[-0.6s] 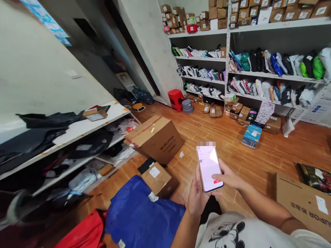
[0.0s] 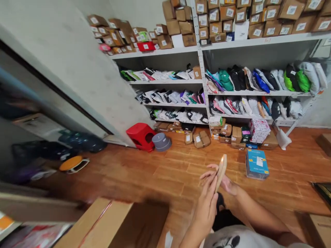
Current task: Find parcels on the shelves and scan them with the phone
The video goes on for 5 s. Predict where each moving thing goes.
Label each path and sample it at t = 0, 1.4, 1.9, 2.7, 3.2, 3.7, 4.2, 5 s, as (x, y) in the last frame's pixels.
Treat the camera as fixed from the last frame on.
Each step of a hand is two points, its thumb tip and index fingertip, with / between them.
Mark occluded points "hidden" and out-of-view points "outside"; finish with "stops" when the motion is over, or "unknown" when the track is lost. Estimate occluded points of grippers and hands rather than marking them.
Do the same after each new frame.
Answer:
smartphone: (221, 172) (185, 74) (188, 68) hidden hidden hidden hidden (187, 68)
translucent white plastic mailer: hidden hidden (128, 72) (128, 72) (127, 69) (125, 68) (121, 66) (121, 59)
left hand: (214, 194)/(216, 177) (165, 84)/(168, 86) (153, 72)/(153, 71) (142, 67)/(142, 66) (129, 72)/(125, 71) (128, 71)/(129, 72) (125, 70)/(127, 71) (143, 79)/(147, 77)
right hand: (226, 181)/(207, 170) (185, 68)/(180, 72) (185, 64)/(184, 69) (151, 79)/(150, 73) unknown

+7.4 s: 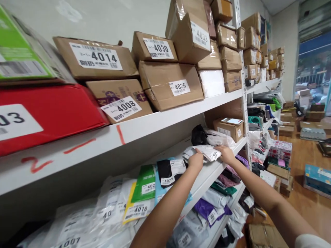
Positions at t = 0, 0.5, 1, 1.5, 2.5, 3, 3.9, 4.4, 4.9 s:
smartphone: (232, 121) (232, 121) (232, 121) (232, 121) (232, 121) (232, 121) (232, 121) (227, 119) (252, 148)
white mailer labelled 4033: (208, 152) (193, 166) (196, 161) (204, 146) (198, 157) (198, 157) (191, 157) (187, 158) (187, 158)
crumpled black parcel with white label: (199, 136) (199, 136) (188, 145) (186, 161) (196, 166) (181, 156) stops
flat white mailer: (216, 141) (216, 141) (216, 141) (216, 141) (216, 141) (212, 144) (209, 158) (200, 149) (200, 149)
left hand: (200, 162)/(198, 152) (181, 167)/(183, 167) (176, 151)/(179, 152) (181, 183)/(191, 180) (201, 158)/(202, 157) (201, 159)/(200, 157) (208, 159)/(210, 156) (220, 151)/(217, 148) (233, 146)/(226, 142)
right hand: (214, 153)/(213, 149) (201, 172)/(196, 161) (206, 166)/(201, 161) (211, 148)/(210, 151) (213, 160)/(209, 158) (211, 155)/(212, 154) (210, 157)/(211, 156) (230, 119)/(231, 118) (259, 150)/(251, 147)

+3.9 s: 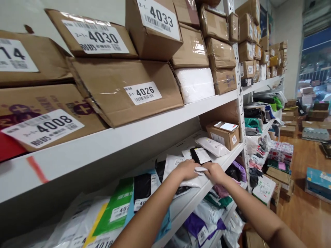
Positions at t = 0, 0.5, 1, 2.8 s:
smartphone: (226, 126) (222, 125) (251, 160) hidden
flat white mailer: (199, 172) (191, 159) (191, 159) hidden
left hand: (197, 175)/(200, 170) (211, 166)/(208, 161) (226, 160)/(219, 154) unknown
right hand: (200, 171)/(201, 170) (224, 125)/(227, 124) (257, 167)/(248, 161) unknown

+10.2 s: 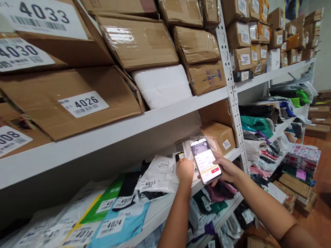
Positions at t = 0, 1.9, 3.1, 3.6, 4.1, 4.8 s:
smartphone: (205, 161) (242, 199) (249, 201) (253, 229) (258, 235) (254, 237)
right hand: (211, 165)/(203, 150) (249, 211)/(239, 184) (256, 204)/(245, 188) (253, 232)/(251, 218) (254, 234)/(253, 217) (261, 244)/(250, 225)

